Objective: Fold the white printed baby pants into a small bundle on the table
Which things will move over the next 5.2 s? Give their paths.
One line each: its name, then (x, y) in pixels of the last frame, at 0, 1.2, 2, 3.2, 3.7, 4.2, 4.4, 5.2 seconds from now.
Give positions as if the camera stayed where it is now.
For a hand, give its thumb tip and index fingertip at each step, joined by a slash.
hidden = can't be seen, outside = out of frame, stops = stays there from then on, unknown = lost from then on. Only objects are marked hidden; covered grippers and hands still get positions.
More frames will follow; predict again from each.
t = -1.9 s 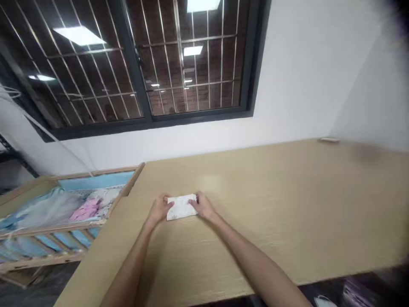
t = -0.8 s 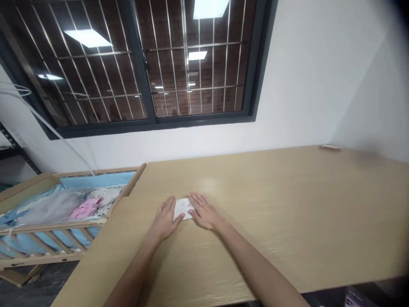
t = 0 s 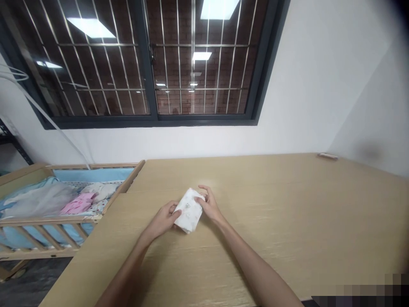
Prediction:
white printed baby pants: (189, 211) (185, 217) (185, 222) outside outside outside (178, 275) (187, 229)
left hand: (182, 209)/(182, 207) (195, 236)/(196, 224) (179, 221)/(175, 225) unknown
right hand: (195, 197)/(198, 186) (187, 207)/(182, 198) (189, 213)/(189, 209) outside outside (223, 249)/(208, 242) (226, 209)/(213, 204) (207, 191)/(203, 190)

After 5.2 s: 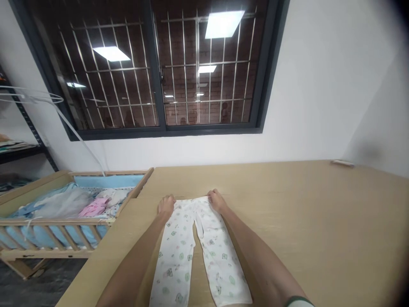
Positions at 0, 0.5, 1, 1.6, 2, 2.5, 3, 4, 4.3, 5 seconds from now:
white printed baby pants: (192, 235) (188, 237) (191, 238) (176, 247) (175, 249) (175, 241) (175, 248) (178, 244) (182, 257) (184, 229)
left hand: (178, 202)/(175, 198) (222, 238)/(216, 243) (247, 291)/(240, 290) (160, 290)/outside (144, 297)/outside outside/(179, 302) outside/(180, 296) outside/(175, 296) outside (173, 207)/(177, 207)
right hand: (212, 197)/(208, 197) (208, 196)/(207, 196) (207, 196)/(207, 196) (178, 189)/(181, 186) (171, 196)/(172, 193) outside/(127, 293) (166, 226)/(165, 213) (179, 277)/(176, 273) outside (190, 205)/(187, 204)

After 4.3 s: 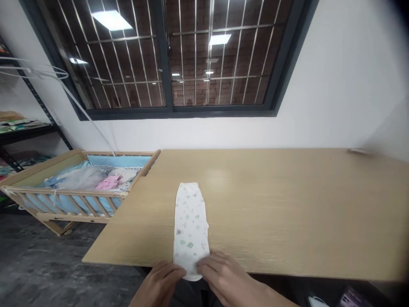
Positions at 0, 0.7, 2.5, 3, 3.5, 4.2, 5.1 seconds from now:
white printed baby pants: (191, 227) (191, 205) (190, 205) (193, 203) (196, 197) (193, 198) (197, 195)
left hand: (170, 275)/(188, 273) (182, 186)/(185, 186) (180, 224)/(185, 222) (184, 216)/(183, 214) (187, 188)/(186, 187) (199, 198)/(192, 186) (193, 203)/(192, 189)
right hand: (208, 278)/(195, 278) (197, 185)/(195, 184) unknown

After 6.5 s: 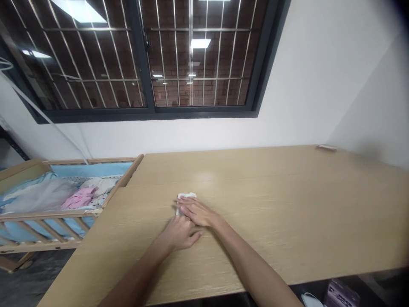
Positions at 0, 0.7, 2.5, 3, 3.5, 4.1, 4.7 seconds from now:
white printed baby pants: (186, 205) (189, 208) outside outside (154, 283) (186, 239) (187, 226)
left hand: (200, 232)/(200, 223) (185, 208)/(185, 212) unknown
right hand: (182, 208)/(173, 203) (196, 188)/(194, 180) (100, 299)/(103, 305) outside (216, 227)/(197, 216) (209, 197)/(205, 197) (205, 183)/(202, 182)

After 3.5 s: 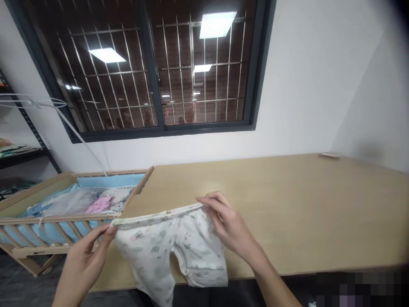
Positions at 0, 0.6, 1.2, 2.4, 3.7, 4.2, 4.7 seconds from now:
white printed baby pants: (169, 245) (192, 238) (193, 229) (192, 228) (177, 232) (176, 226) (179, 233)
left hand: (121, 224)/(120, 223) (170, 202)/(171, 204) (176, 198)/(172, 194) (235, 260)/(235, 267) (165, 262)/(162, 261) unknown
right hand: (208, 208)/(196, 201) (211, 201)/(208, 201) (208, 190)/(206, 189) (207, 189)/(206, 190) (167, 196)/(166, 193) (162, 255)/(153, 241) (171, 202)/(170, 194)

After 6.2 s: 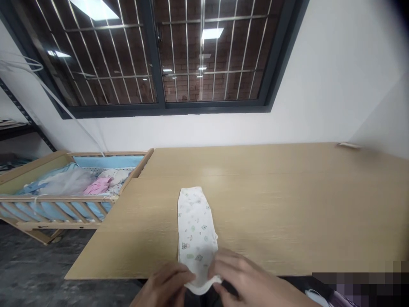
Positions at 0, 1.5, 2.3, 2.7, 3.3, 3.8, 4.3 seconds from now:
white printed baby pants: (197, 236) (192, 208) (193, 212) (193, 207) (193, 195) stops
left hand: (179, 275)/(194, 271) (209, 242)/(201, 227) (198, 238)/(199, 225) (182, 223)/(186, 225) (179, 190)/(181, 188) (192, 189)/(187, 179) (197, 198)/(187, 186)
right hand: (219, 281)/(204, 281) (182, 217)/(175, 206) (187, 197)/(182, 185) (202, 229)/(199, 217) (203, 187)/(203, 183) (199, 187)/(198, 177) (194, 195)/(192, 185)

